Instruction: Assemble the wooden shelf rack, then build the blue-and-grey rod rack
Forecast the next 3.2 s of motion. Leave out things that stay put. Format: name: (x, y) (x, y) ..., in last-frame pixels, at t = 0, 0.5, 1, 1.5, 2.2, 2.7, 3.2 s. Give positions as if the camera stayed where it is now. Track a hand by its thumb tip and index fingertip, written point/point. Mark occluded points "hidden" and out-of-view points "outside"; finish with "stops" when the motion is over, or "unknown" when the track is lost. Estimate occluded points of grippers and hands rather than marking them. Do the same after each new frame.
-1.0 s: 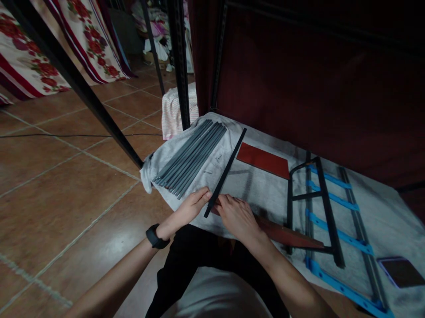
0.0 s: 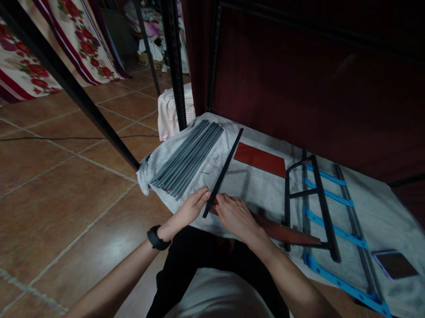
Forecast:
left hand: (211, 194)/(207, 203) (209, 195)/(208, 203) (211, 194)/(207, 203) (204, 194)/(203, 203) (207, 206)/(207, 212) stops

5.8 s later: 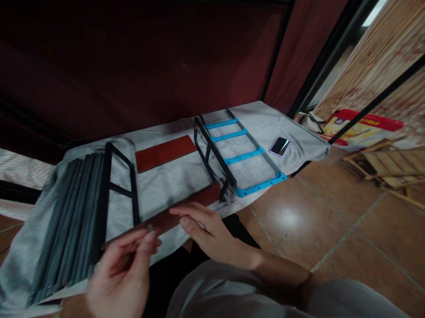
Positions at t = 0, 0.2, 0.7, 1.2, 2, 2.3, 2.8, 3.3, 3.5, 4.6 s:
small metal screw: (150, 228) (200, 216) hidden hidden hidden hidden hidden hidden hidden hidden
left hand: (148, 239)/(143, 230) (208, 223)/(206, 223) (208, 192)/(205, 181) (211, 191)/(214, 175) (216, 192)/(221, 174) (217, 190)/(221, 174) (217, 189)/(219, 175) (216, 189)/(216, 173) (215, 189)/(214, 178) (213, 190)/(217, 190)
right hand: (183, 222)/(169, 213) (204, 217)/(190, 216) (239, 167)/(234, 172) (224, 172)/(218, 175) (224, 176)/(218, 181) (231, 180)/(226, 176) (234, 178)/(227, 178) (230, 176)/(225, 179) (228, 176)/(224, 180) (224, 179)/(218, 180)

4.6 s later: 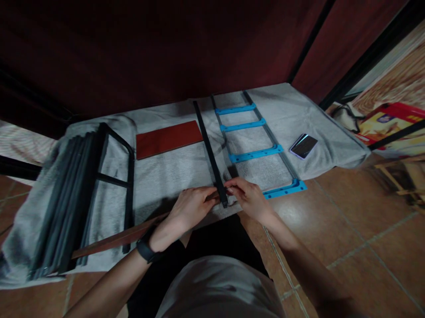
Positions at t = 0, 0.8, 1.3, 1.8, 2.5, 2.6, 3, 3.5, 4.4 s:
long reddish-brown wooden shelf board: (150, 227) (156, 223) (158, 223) (158, 223) (158, 224) (157, 224) (151, 228) stops
left hand: (215, 199)/(219, 197) (215, 198)/(219, 193) (217, 197)/(219, 194) (216, 198)/(218, 194) (214, 199)/(224, 176) (216, 199)/(226, 179) (214, 199)/(225, 179) (215, 199)/(221, 174) (216, 198)/(221, 193)
right hand: (230, 188)/(223, 187) (228, 189)/(227, 192) (230, 187)/(225, 189) (231, 187)/(224, 187) (230, 184)/(227, 195) (234, 186)/(227, 188) stops

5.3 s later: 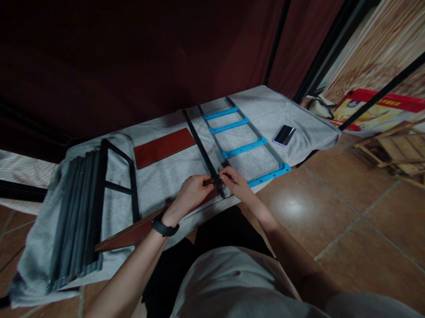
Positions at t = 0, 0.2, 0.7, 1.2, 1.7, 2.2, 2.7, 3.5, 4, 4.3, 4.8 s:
black metal side frame: (202, 150) (202, 150) (199, 151) (198, 150) (197, 150) (195, 152) (191, 152) (191, 152) (191, 151) (194, 149) (197, 151)
long reddish-brown wooden shelf board: (159, 219) (159, 218) (158, 220) (159, 220) (158, 222) (159, 221) (176, 213) (176, 213) (169, 215) (163, 216) (155, 221)
left hand: (213, 185)/(214, 188) (213, 185)/(215, 186) (209, 188)/(211, 181) (210, 188)/(213, 183) (210, 187)/(213, 182) (209, 193)/(209, 180) (183, 208)/(175, 209) (58, 253)/(66, 242) (93, 234)/(101, 231) (86, 239)/(78, 232) (200, 197)/(202, 178)

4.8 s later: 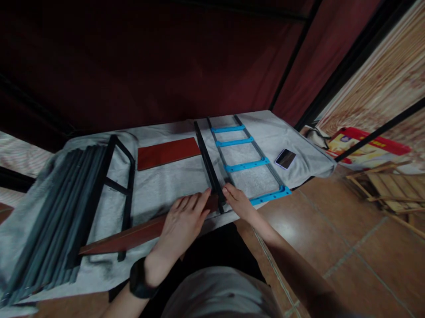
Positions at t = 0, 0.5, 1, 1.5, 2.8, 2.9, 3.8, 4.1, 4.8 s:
left hand: (206, 209)/(210, 190) (214, 199)/(223, 189) (216, 202)/(225, 193) (219, 205)/(224, 196) (219, 207)/(226, 197) (219, 208)/(227, 197) (221, 210)/(226, 201) (221, 211)/(227, 202) (220, 210)/(227, 199)
right hand: (224, 190)/(226, 198) (227, 209)/(225, 207) (226, 206)/(227, 209) (226, 205)/(228, 210) (228, 208)/(226, 209) (226, 208)/(225, 210) (226, 211)/(224, 211) stops

